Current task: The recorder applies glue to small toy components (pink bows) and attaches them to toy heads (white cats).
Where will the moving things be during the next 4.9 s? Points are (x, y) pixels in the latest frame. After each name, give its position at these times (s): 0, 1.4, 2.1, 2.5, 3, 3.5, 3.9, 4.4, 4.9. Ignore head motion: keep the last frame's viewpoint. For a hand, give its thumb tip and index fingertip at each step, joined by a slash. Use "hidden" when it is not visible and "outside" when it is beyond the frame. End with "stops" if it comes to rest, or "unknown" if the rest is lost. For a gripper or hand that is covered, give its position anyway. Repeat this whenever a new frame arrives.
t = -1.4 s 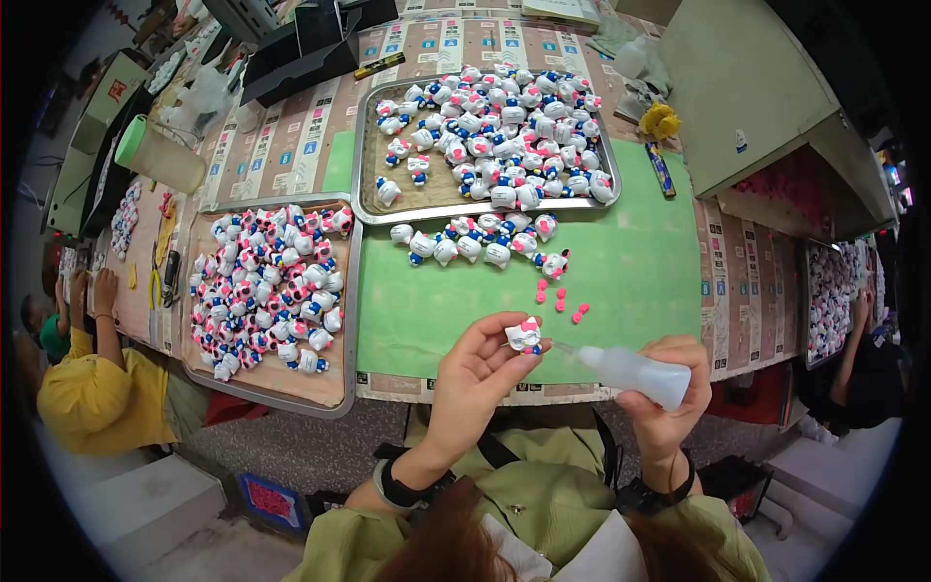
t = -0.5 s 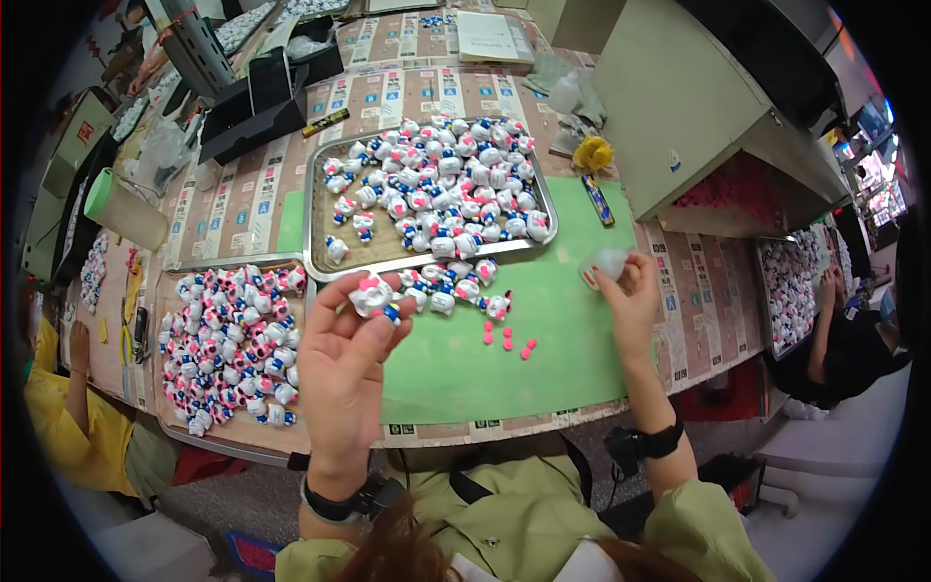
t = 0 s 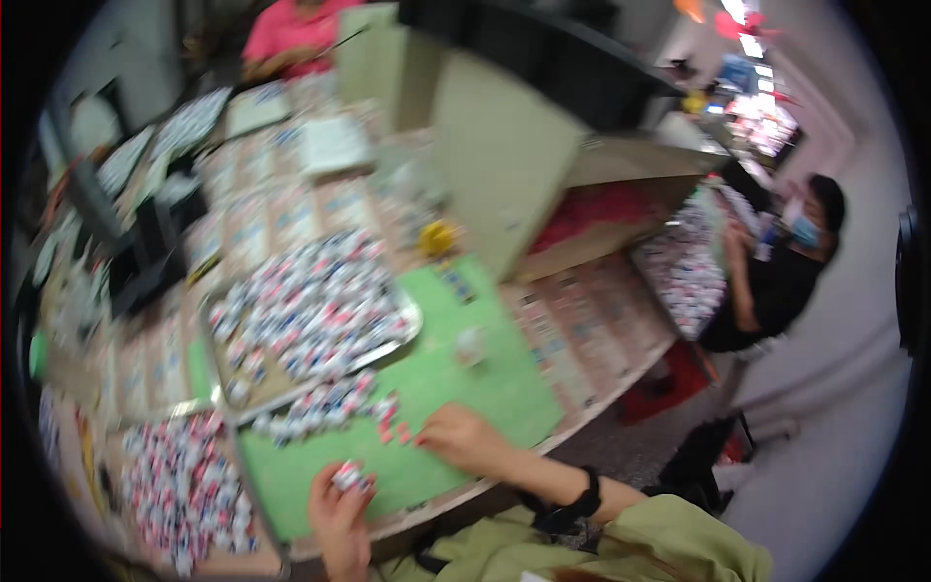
white toy cat: (349, 476) (379, 482) (383, 484) (389, 486) (389, 491) (389, 480) (408, 483) (401, 481) (417, 490)
small pink bow: (419, 439) hidden hidden hidden hidden hidden (403, 483) (395, 490) (414, 500)
left hand: (356, 489)/(337, 463) (384, 494)/(373, 466) (391, 498)/(377, 471) (396, 501)/(382, 473) (396, 507)/(383, 477) (397, 493)/(381, 466) (415, 498)/(405, 467) (407, 495)/(399, 468) (421, 505)/(409, 476)
right hand: (430, 448)/(425, 440) (394, 465)/(384, 450) (398, 466)/(387, 454) (405, 468)/(396, 457) (407, 475)/(399, 465) (431, 468)/(424, 454) (437, 483)/(415, 475) (437, 482)/(412, 479) (434, 491)/(422, 479)

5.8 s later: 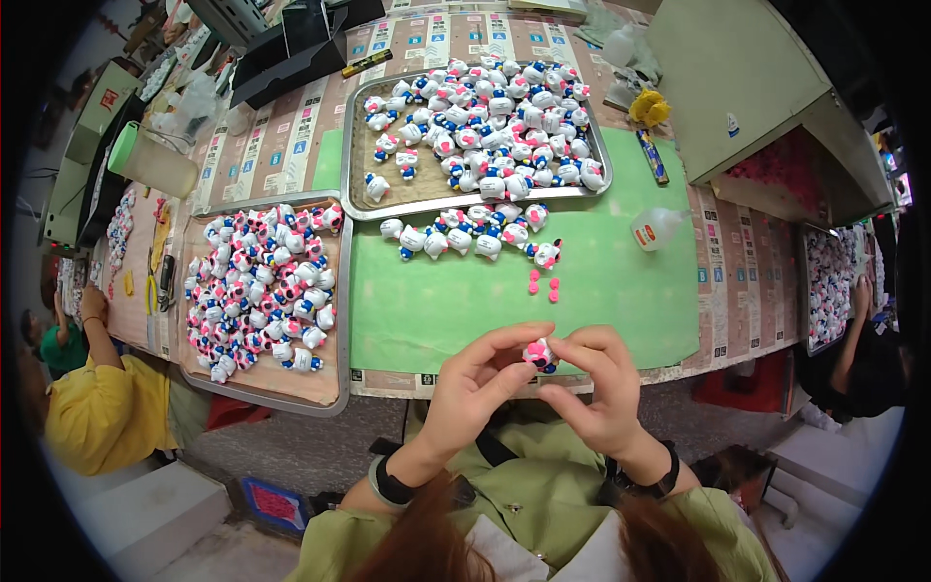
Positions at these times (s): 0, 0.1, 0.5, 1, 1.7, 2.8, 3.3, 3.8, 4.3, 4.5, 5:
translucent glue bottle: (656, 227) (656, 227) (656, 227) (656, 227) (656, 227) (646, 302) (597, 331) (613, 335) (627, 352) (623, 352) (616, 354)
white toy cat: hidden hidden hidden hidden hidden (421, 281) (495, 331) (508, 331) (513, 323) stops
left hand: (532, 371)/(543, 335) (526, 363)/(539, 329) (520, 350)/(539, 335) (524, 345)/(541, 336) (421, 275)/(415, 237) (436, 290)/(427, 254) (518, 344)/(514, 301) (515, 349)/(513, 310) (517, 345)/(513, 301) (518, 347)/(514, 304) (520, 352)/(515, 308)
right hand: (547, 381)/(556, 345) (540, 378)/(551, 342) (537, 380)/(549, 346) (540, 375)/(558, 340) (651, 254)/(702, 210) (639, 314)/(642, 275) (597, 347)/(592, 295) (603, 357)/(622, 317) (607, 377)/(647, 329) (601, 379)/(643, 333) (596, 377)/(632, 339)

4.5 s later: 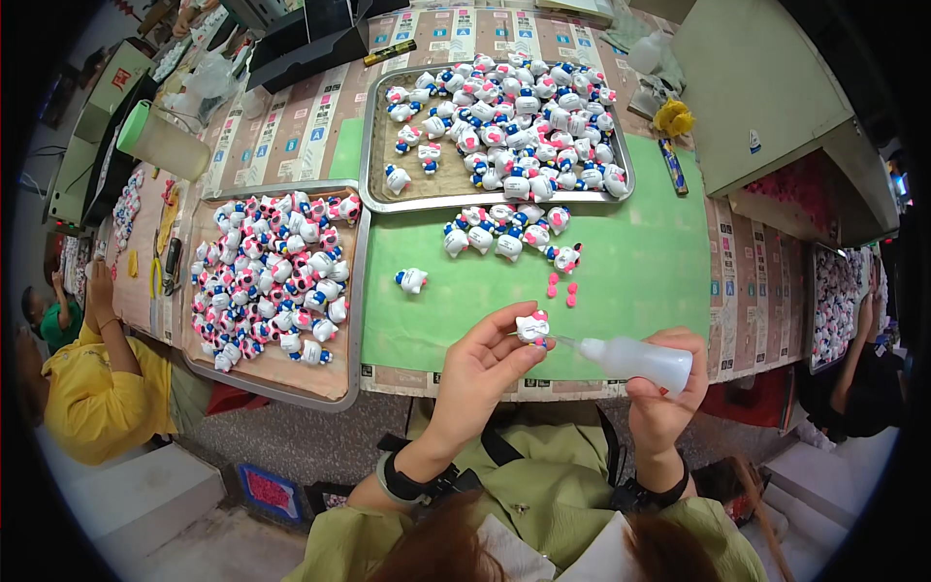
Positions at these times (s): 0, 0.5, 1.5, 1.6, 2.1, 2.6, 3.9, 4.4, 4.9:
translucent glue bottle: (642, 362) (635, 364) (656, 350) (685, 300) (669, 261) stops
white toy cat: (532, 327) (534, 331) (522, 327) (504, 319) (499, 318) (555, 350) (561, 370) (563, 377) (552, 366)
small pink bow: (572, 294) (572, 294) (572, 294) (572, 294) (572, 294) (561, 315) (566, 379) (569, 384) (546, 360)
left hand: (536, 352)/(533, 307) (537, 357)/(534, 312) (524, 349)/(521, 306) (511, 339)/(506, 298) (505, 339)/(496, 300) (552, 370)/(559, 328) (556, 386)/(562, 352) (556, 390)/(563, 359) (538, 363)/(558, 344)
right hand: (617, 388)/(661, 344) (614, 386)/(650, 349) (648, 359)/(670, 333) (670, 316)/(686, 299) (611, 295)/(620, 282) (573, 329)/(574, 317) (572, 378)/(573, 355) (571, 385)/(576, 368) (555, 383)/(568, 354)

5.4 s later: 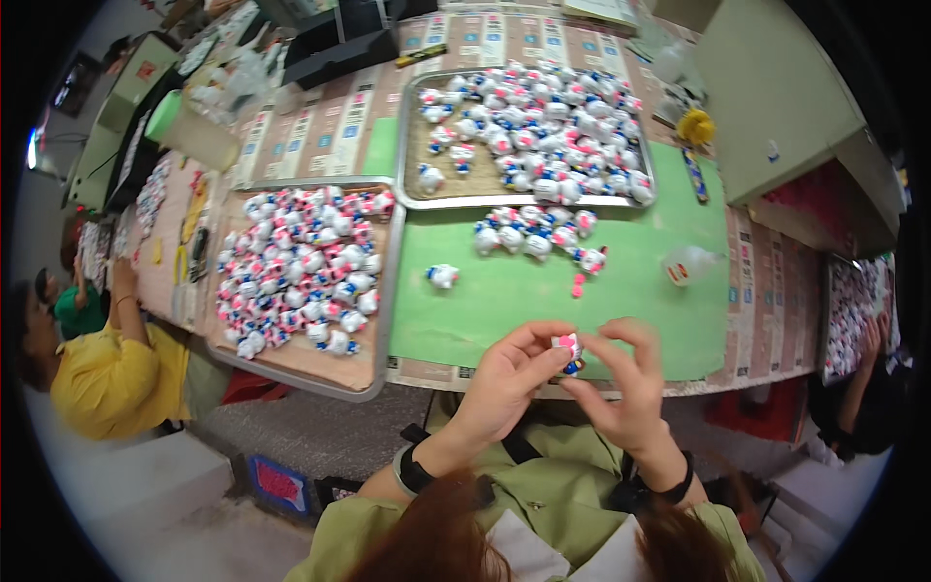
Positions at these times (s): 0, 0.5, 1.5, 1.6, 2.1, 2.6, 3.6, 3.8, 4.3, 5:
translucent glue bottle: (688, 265) (688, 265) (662, 378) (660, 376) (655, 379) (667, 379) (690, 270) stops
white toy cat: (442, 275) (442, 275) (561, 330) (562, 331) (563, 334) (560, 333) (523, 319) (533, 325) (576, 346) (566, 341)
small pink bow: (577, 285) (577, 285) (577, 285) (577, 285) (577, 285) (577, 285) (577, 285) (574, 284) (576, 312) (573, 339)
left hand: (549, 348)/(554, 324) (414, 279)/(413, 248) (565, 355)/(561, 310) (565, 358)/(562, 312) (567, 360)/(563, 316) (564, 359)/(559, 315) (529, 337)/(519, 302) (540, 345)/(533, 309) (576, 366)/(580, 331) (572, 359)/(569, 326)
right hand: (579, 375)/(595, 338) (713, 295)/(759, 271) (631, 405)/(675, 358) (628, 401)/(674, 356) (624, 404)/(669, 358) (636, 404)/(681, 359) (618, 305)/(631, 293) (575, 294)/(580, 283) (593, 325)/(589, 314) (593, 364)/(582, 340)

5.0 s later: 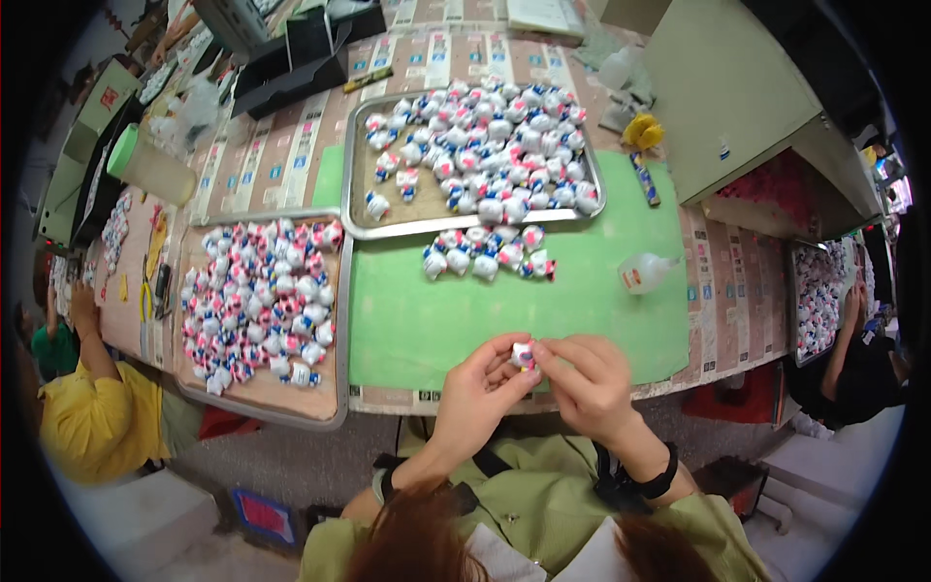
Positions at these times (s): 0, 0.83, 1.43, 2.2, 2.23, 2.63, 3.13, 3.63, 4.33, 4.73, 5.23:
white toy cat: (524, 356) hidden hidden (496, 363) (497, 362) (505, 362) (516, 361) (553, 353) (503, 367) hidden hidden
small pink bow: (529, 355) hidden hidden hidden hidden hidden hidden (565, 367) hidden hidden hidden
left hand: (532, 373)/(527, 342) (525, 355)/(526, 334) (513, 361)/(515, 347) (489, 367)/(487, 354) (491, 367)/(490, 354) (502, 375)/(502, 360) (507, 368)/(506, 342) (540, 375)/(544, 337) (492, 361)/(495, 341) (273, 283)/(253, 266) (335, 318)/(313, 276)
right hand: (555, 376)/(539, 354) (544, 363)/(537, 346) (530, 363)/(525, 357) (510, 371)/(510, 359) (511, 371)/(511, 360) (522, 378)/(518, 364) (533, 378)/(526, 355) (555, 373)/(563, 342) (520, 390)/(529, 348) (545, 389)/(544, 357) (621, 397)/(621, 368)

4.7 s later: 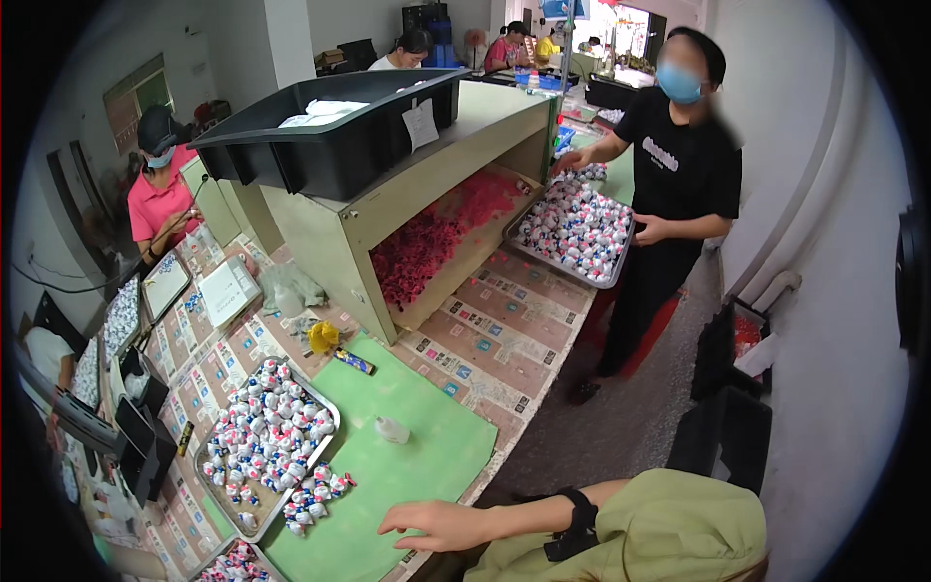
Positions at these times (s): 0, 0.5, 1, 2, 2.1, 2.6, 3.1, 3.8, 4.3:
translucent glue bottle: (391, 431) (391, 431) (391, 431) (391, 431) (391, 431) (391, 431) (391, 431) (399, 416) (371, 396)
handful of pink bows: hidden hidden hidden hidden hidden hidden hidden (453, 315) (411, 455)
left hand: outside outside/(254, 575) (376, 550)/(363, 538) (388, 553)/(388, 547) (392, 549)/(391, 542) (402, 548)/(396, 537) (404, 543)/(398, 532) (421, 422)/(389, 400) (373, 468)/(357, 454)
right hand: (403, 545)/(386, 530) (454, 507)/(439, 492) (502, 449)/(483, 430) (467, 265)/(462, 247) (461, 301)/(462, 272) (400, 279)/(394, 257) (429, 255)/(424, 244) (447, 274)/(440, 284) (394, 418)/(390, 429)

